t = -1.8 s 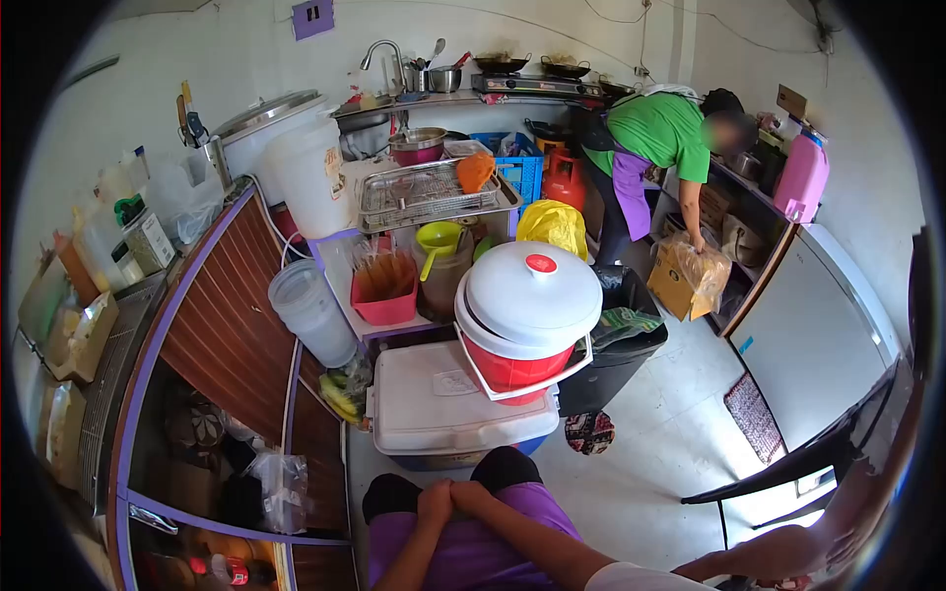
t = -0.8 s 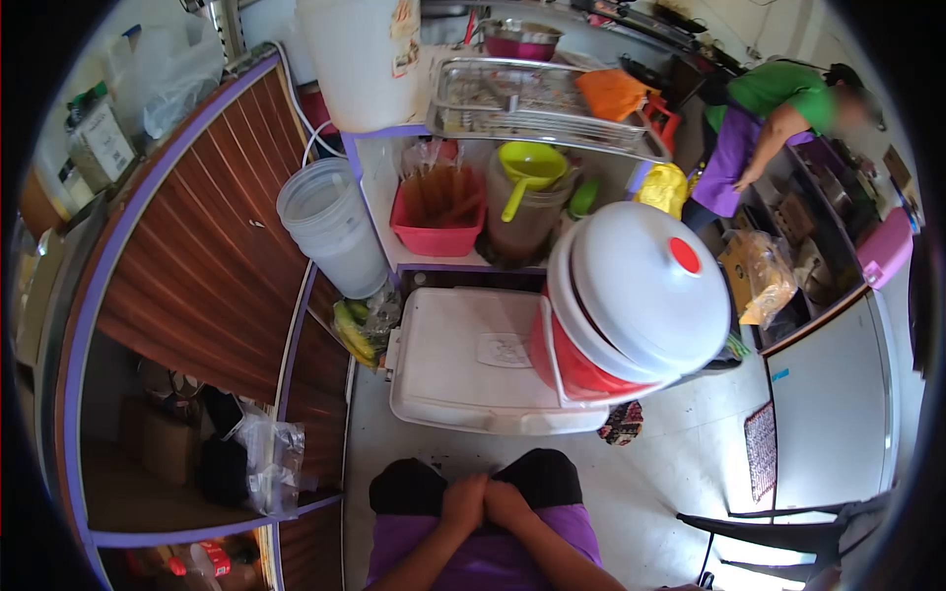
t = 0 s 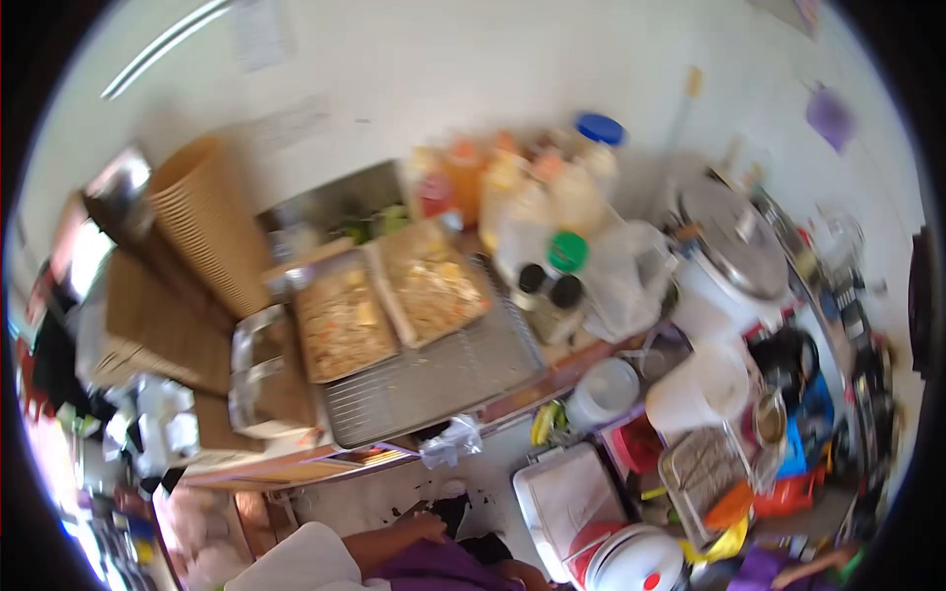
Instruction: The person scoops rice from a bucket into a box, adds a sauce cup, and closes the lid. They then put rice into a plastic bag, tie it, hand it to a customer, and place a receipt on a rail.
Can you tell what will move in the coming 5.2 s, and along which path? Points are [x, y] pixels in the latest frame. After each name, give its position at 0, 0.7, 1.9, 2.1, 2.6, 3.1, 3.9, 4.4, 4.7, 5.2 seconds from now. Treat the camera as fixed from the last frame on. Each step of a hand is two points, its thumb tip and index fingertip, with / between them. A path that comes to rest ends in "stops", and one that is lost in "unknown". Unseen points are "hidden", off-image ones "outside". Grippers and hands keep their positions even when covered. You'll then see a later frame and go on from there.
foil-lined takeout box: [118, 180] [118, 180] [53, 160] hidden [437, 403] [479, 468] [461, 484] [448, 513] [481, 510] [568, 506]
white bucket lid with red knob: [641, 566] [641, 566] [641, 566] [641, 566] [641, 566] [639, 573] [607, 573] [570, 490] [581, 495] [581, 495]
left hand: [439, 546]/[441, 536] [356, 476]/[358, 465] [258, 518]/[266, 512] [220, 514]/[228, 500] [414, 415]/[411, 380] [460, 496]/[459, 481] [462, 528]/[466, 526] [458, 532]/[464, 532] [498, 525]/[504, 527] [585, 538]/[594, 538]
right hand: [491, 572]/[495, 570] [119, 167]/[117, 160] unknown

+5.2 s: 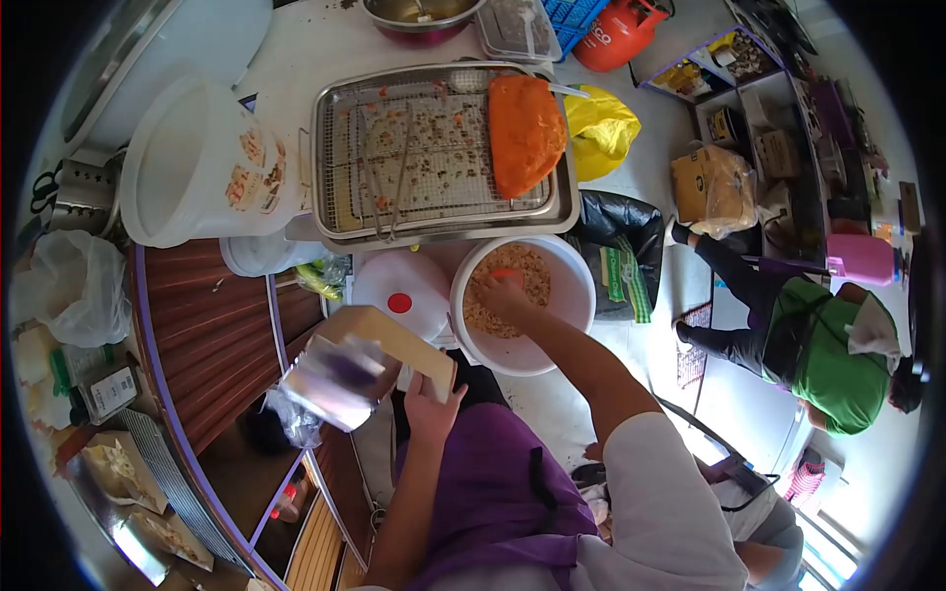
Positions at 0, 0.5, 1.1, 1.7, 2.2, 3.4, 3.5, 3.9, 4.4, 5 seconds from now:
foil-lined takeout box: [367, 366] [388, 358] [394, 340] [398, 344] [398, 344] [376, 352] [376, 363] [426, 321] [436, 315] [443, 322]
orange scoop cup: [507, 278] [529, 266] [505, 278] [490, 301] [480, 312] [511, 310] [520, 313] [569, 336] [493, 320] [513, 325]
left hand: [418, 373]/[430, 353] [436, 343]/[447, 327] [449, 332]/[463, 316] [446, 331]/[459, 314] [447, 332]/[460, 316] [414, 405]/[420, 393] [409, 422]/[412, 409] [430, 393]/[431, 382] [443, 384]/[435, 355] [433, 393]/[434, 382]
right hand: [495, 305]/[487, 300] [519, 282]/[521, 287] [502, 304]/[508, 296] [491, 319]/[493, 318] [479, 334]/[477, 336] [538, 320]/[534, 327] [554, 322]/[548, 327] [619, 348]/[613, 356] [512, 351]/[509, 348] [520, 368]/[525, 359]

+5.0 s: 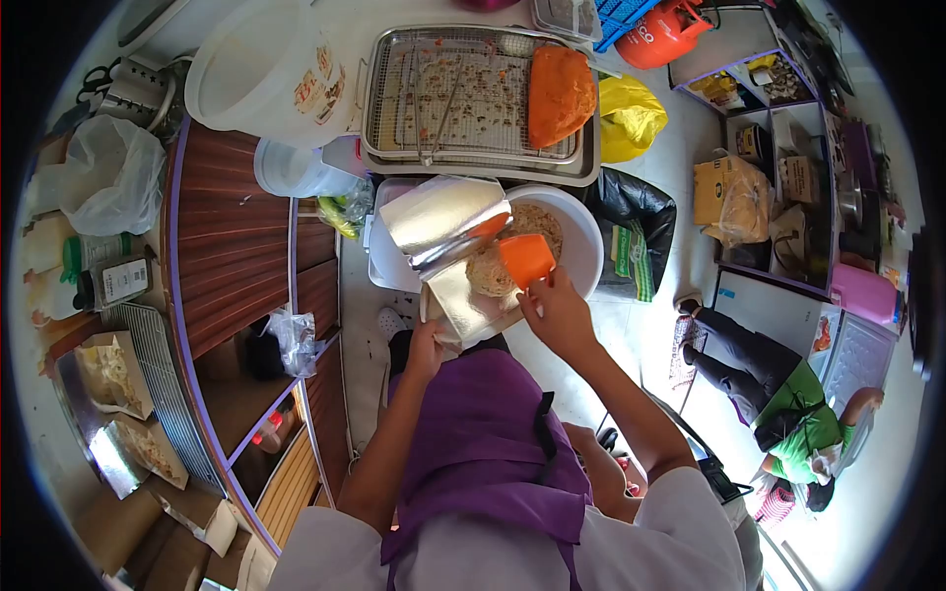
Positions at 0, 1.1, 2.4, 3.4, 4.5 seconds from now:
foil-lined takeout box: [458, 257] [449, 264] [441, 254] stops
orange scoop cup: [526, 259] [504, 262] [455, 277] [470, 289] [457, 305]
left hand: [438, 324]/[441, 314] [426, 325]/[432, 309] [379, 274]/[398, 270] [397, 307]/[418, 296] [381, 274]/[406, 273]
right hand: [527, 301]/[533, 294] [507, 289]/[518, 292] [477, 311]/[480, 304] [464, 325]/[471, 327] [471, 337]/[476, 335]

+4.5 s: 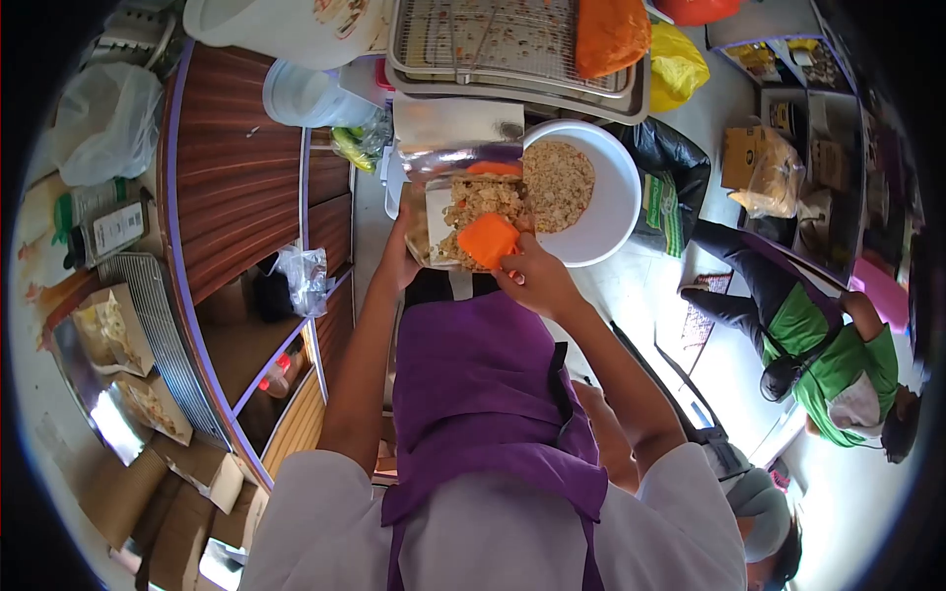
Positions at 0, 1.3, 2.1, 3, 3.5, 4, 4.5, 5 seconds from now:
foil-lined takeout box: [463, 185] [436, 217] [151, 415] [149, 360] [147, 363] [147, 365] [153, 361] [155, 353]
orange scoop cup: [488, 239] [537, 193] hidden hidden hidden hidden hidden hidden
left hand: [403, 203]/[430, 203] [362, 241]/[391, 234] [187, 468]/[181, 439] [172, 420]/[182, 405] [168, 429]/[181, 415] [166, 430]/[179, 415] [172, 426]/[183, 410] [182, 409]/[187, 400]
right hand: [502, 275]/[507, 274] [563, 214]/[572, 198] [163, 395]/[166, 377] unknown

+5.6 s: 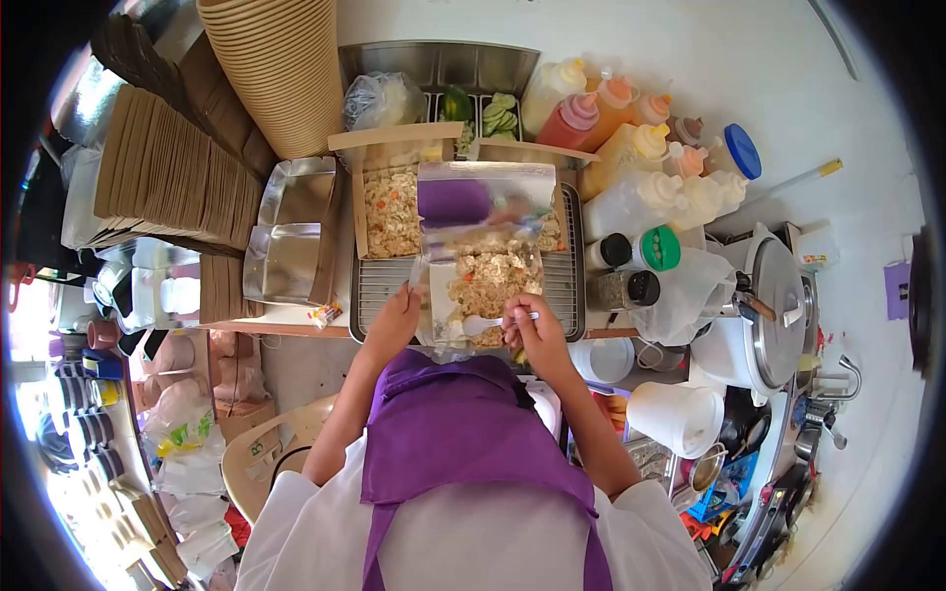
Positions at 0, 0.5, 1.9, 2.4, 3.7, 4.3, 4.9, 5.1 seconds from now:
white plastic spoon: [491, 322] [504, 326] [514, 280] [481, 264] [505, 275] [526, 308] [545, 310] [551, 306]
left hand: [415, 292]/[409, 283] [424, 319]/[422, 277] [427, 312]/[420, 278] [425, 307]/[419, 275] [432, 309]/[429, 277] [433, 311]/[434, 278] [438, 310]/[438, 277] [437, 299]/[436, 278]
right hand: [518, 310]/[509, 307] [534, 313]/[526, 313] [525, 304]/[523, 296] [499, 262]/[497, 266] [514, 311]/[512, 294] [537, 342]/[537, 322] [556, 333]/[558, 318] [559, 330]/[562, 315]

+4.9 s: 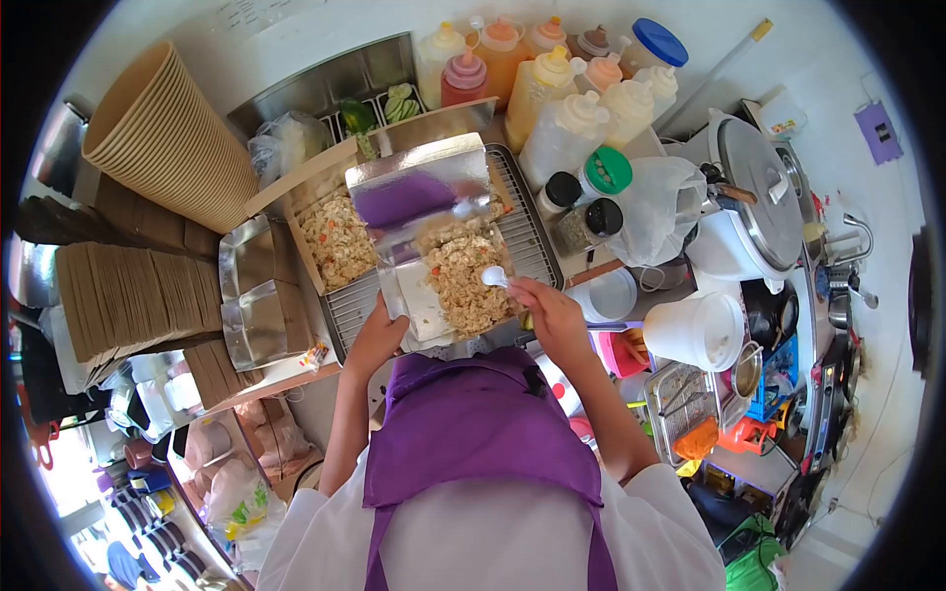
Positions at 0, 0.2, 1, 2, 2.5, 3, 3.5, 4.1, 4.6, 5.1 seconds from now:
white plastic spoon: [500, 279] [503, 274] [784, 193] hidden hidden hidden hidden hidden hidden hidden
left hand: [405, 316]/[397, 284] [400, 306]/[395, 286] [386, 302]/[374, 286] [186, 351]/[188, 350] [235, 193]/[232, 180] [280, 221]/[280, 214] [279, 199]/[273, 195] [262, 170]/[258, 169] [296, 195]/[280, 194] [282, 196]/[260, 200]
right hand: [518, 298]/[516, 283] [520, 295]/[519, 277] [805, 233]/[811, 225] [787, 244]/[788, 228] [443, 243]/[426, 237] [295, 181]/[286, 188] [313, 144]/[309, 124] [332, 135]/[334, 113] [402, 182]/[404, 134] [542, 278]/[536, 250]

